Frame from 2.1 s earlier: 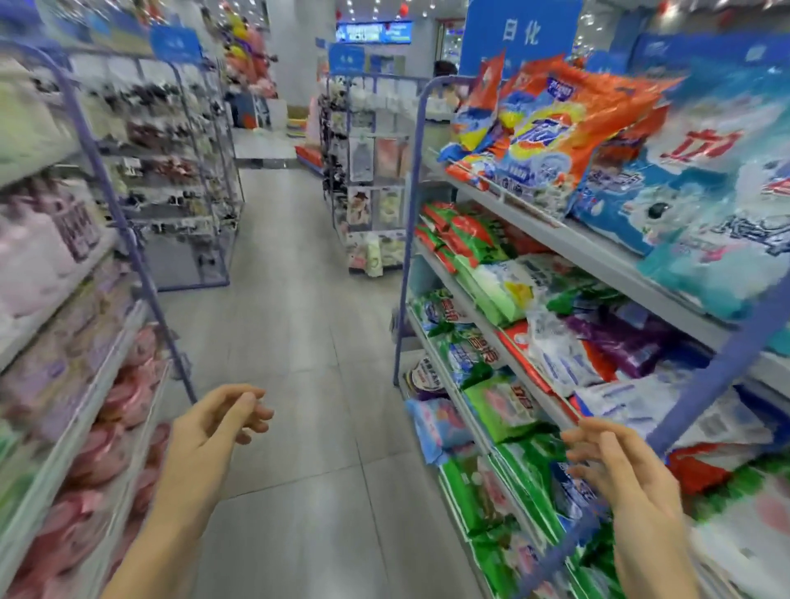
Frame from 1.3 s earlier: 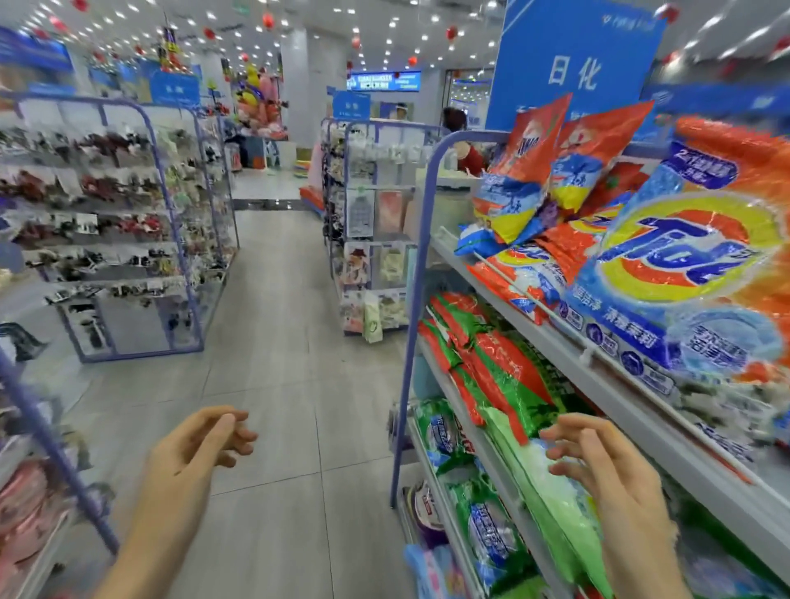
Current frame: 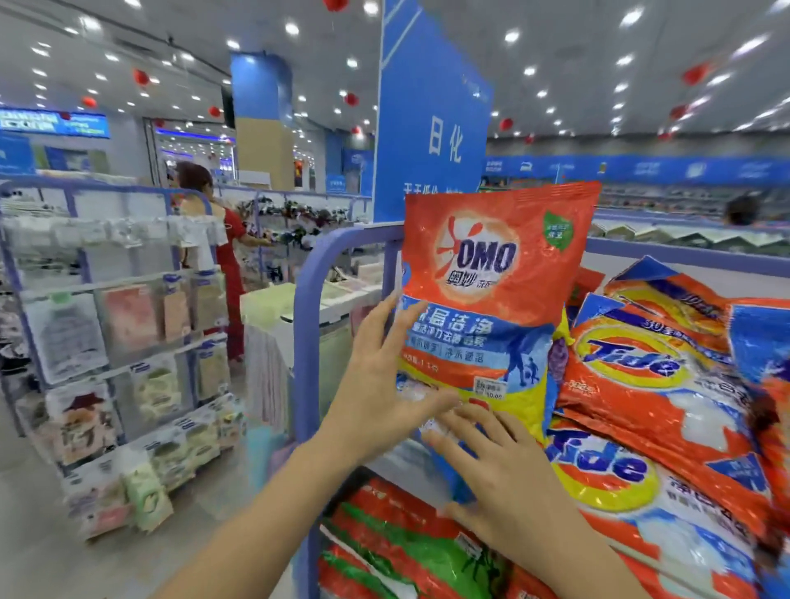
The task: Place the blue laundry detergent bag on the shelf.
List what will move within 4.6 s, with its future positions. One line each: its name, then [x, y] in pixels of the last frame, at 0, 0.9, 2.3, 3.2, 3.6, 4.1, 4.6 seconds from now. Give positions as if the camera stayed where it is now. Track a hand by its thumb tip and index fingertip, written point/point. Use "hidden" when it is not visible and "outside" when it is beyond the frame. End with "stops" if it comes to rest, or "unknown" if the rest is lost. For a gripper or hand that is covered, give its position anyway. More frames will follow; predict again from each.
blue Diao laundry detergent bag: [447, 467] [443, 405] [767, 468] [735, 493] outside hidden hidden
orange OMO laundry detergent bag: [488, 296] [474, 283] [452, 327] [453, 338] stops
left hand: [459, 388]/[431, 302] [475, 361]/[447, 295] [451, 402]/[442, 306] [611, 528]/[613, 509] outside unknown
right hand: [441, 519]/[426, 437] [509, 368]/[513, 371] outside outside unknown

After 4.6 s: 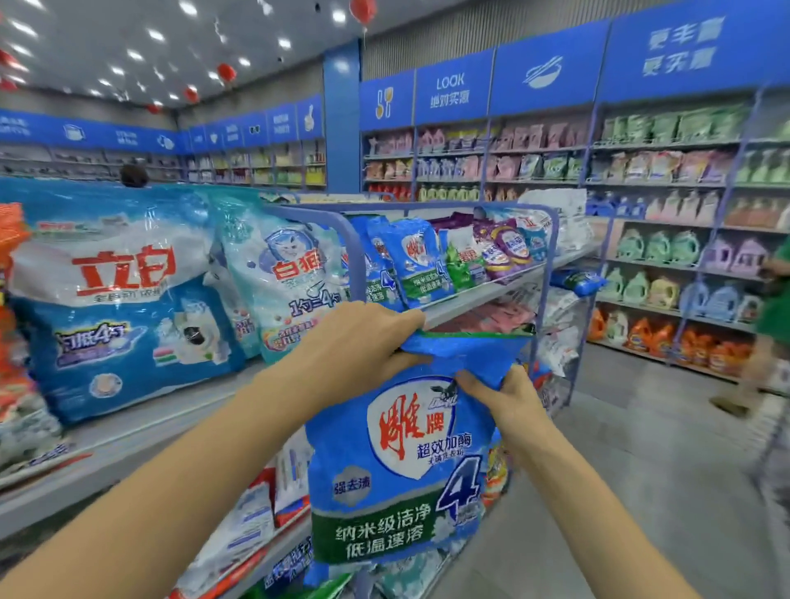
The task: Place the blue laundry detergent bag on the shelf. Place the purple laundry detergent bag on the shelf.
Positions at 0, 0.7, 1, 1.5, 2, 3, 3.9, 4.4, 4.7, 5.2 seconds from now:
blue Diao laundry detergent bag: [405, 451] [477, 253] [466, 242] [380, 243] [380, 264] stops
left hand: [439, 348]/[409, 329] [452, 287]/[422, 270] [447, 260]/[428, 279] [376, 253]/[374, 261] [367, 267]/[366, 275] [370, 270]/[345, 264] [342, 355]/[283, 337] unknown
right hand: [455, 368]/[448, 359] [502, 210]/[502, 204] [488, 198]/[490, 194] [410, 257]/[396, 256] [407, 281]/[405, 276] [411, 262]/[412, 244] [376, 298]/[358, 297] [161, 529]/[157, 583] outside unknown

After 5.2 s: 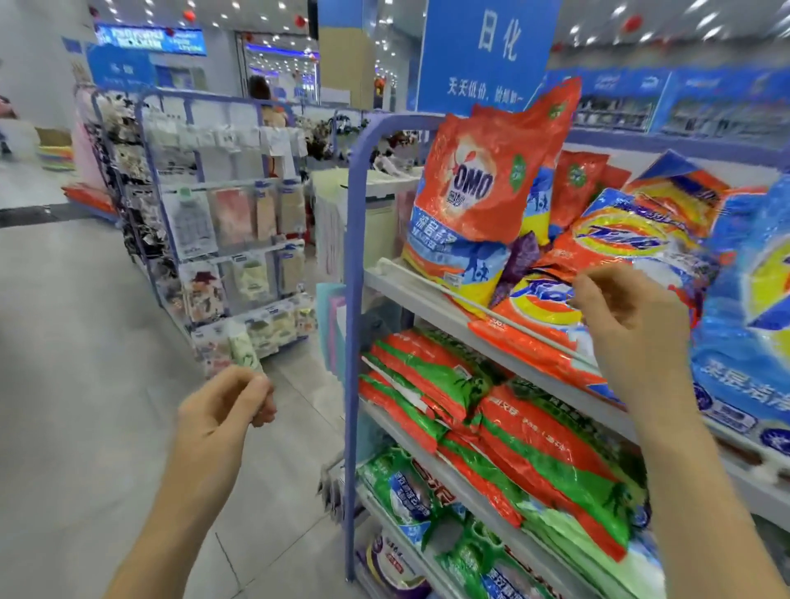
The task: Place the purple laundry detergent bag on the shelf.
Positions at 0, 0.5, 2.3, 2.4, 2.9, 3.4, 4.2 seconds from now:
purple lavender laundry detergent bag: [518, 262] [514, 277] outside hidden hidden hidden hidden
left hand: [265, 375]/[280, 395] [461, 250]/[461, 200] outside outside unknown
right hand: [574, 277]/[566, 288] [522, 243]/[543, 248] unknown

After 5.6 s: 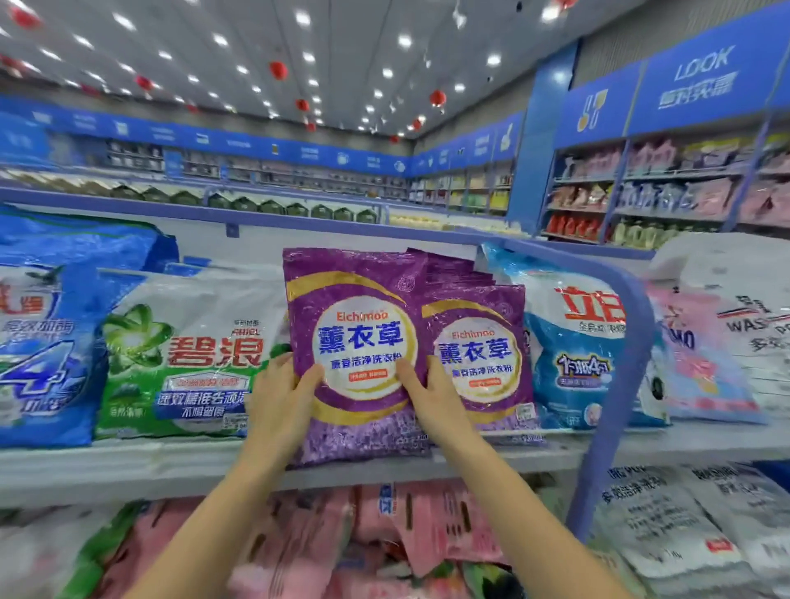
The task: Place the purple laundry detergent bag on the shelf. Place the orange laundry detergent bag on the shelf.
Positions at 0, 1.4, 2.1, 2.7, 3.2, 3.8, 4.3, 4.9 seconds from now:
purple lavender laundry detergent bag: [358, 356] [349, 356] [341, 359] [322, 364] hidden hidden hidden hidden
left hand: [330, 354]/[338, 352] [299, 312]/[316, 328] [333, 396]/[322, 373] [2, 525]/[0, 466] unknown
right hand: [397, 356]/[402, 369] [395, 339]/[403, 340] [367, 399]/[368, 375] [268, 406]/[246, 419] unknown

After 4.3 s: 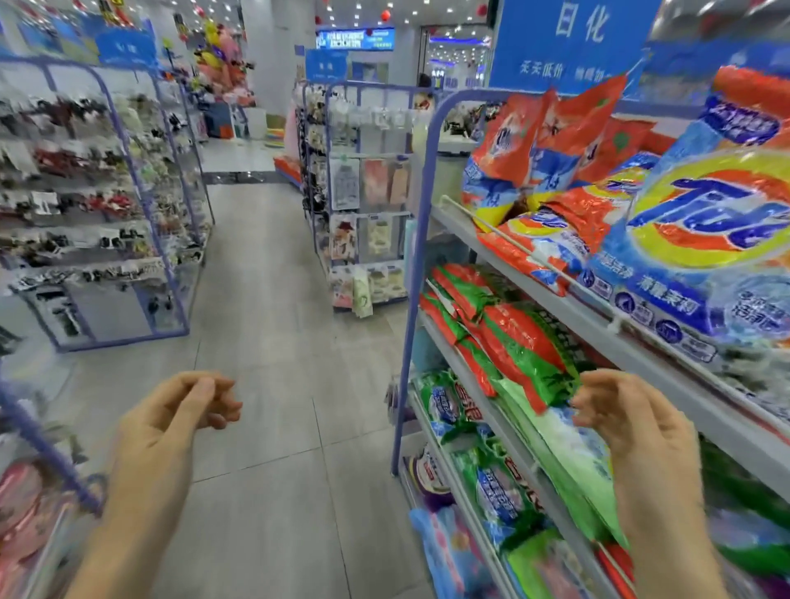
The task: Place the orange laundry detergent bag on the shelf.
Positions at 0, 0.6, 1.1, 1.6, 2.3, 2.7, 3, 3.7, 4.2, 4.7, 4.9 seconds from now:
orange OMO laundry detergent bag: [504, 158] [504, 158] [505, 161] [520, 175] [539, 187] [534, 178] [536, 187] [536, 179] [527, 175] [535, 172] [535, 172]
left hand: [204, 375]/[238, 387] [377, 206]/[382, 214] [454, 166]/[465, 154] [488, 133]/[490, 130] [489, 123]/[511, 157] [484, 143]/[487, 159] [483, 146]/[485, 161] [481, 149]/[483, 166] [479, 157]/[477, 149] [514, 197]/[514, 202] [521, 276]/[520, 285]
right hand: [623, 376]/[575, 382] [523, 211]/[505, 218] [515, 130]/[541, 133] [534, 134]/[529, 158] [577, 136]/[558, 149] [566, 119]/[557, 130] [571, 138]/[560, 154] [488, 178]/[517, 159] [483, 182]/[511, 163] [604, 249]/[643, 247] [780, 494]/[734, 467]

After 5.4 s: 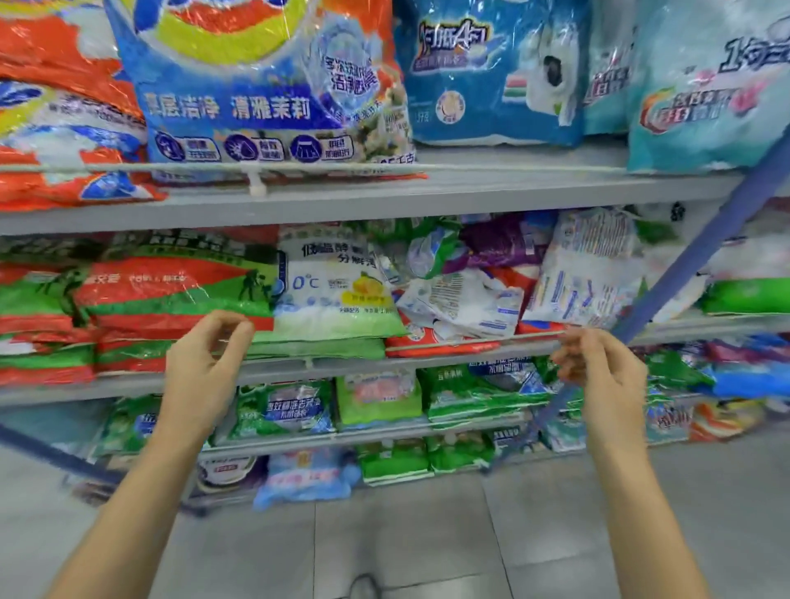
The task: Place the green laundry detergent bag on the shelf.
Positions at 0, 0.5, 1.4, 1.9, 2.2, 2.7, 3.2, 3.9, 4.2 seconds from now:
green and white Ariel laundry detergent bag: [422, 247] [418, 252] [436, 273] [543, 295] [650, 331] outside outside outside outside
left hand: [251, 324]/[257, 331] [320, 304]/[300, 284] [422, 312]/[381, 275] [496, 290]/[482, 294] [613, 300]/[633, 282] outside outside outside outside
right hand: [584, 332]/[560, 343] [450, 237]/[456, 245] [467, 250]/[457, 243] [624, 214]/[618, 260] [764, 245]/[741, 284] outside outside outside outside

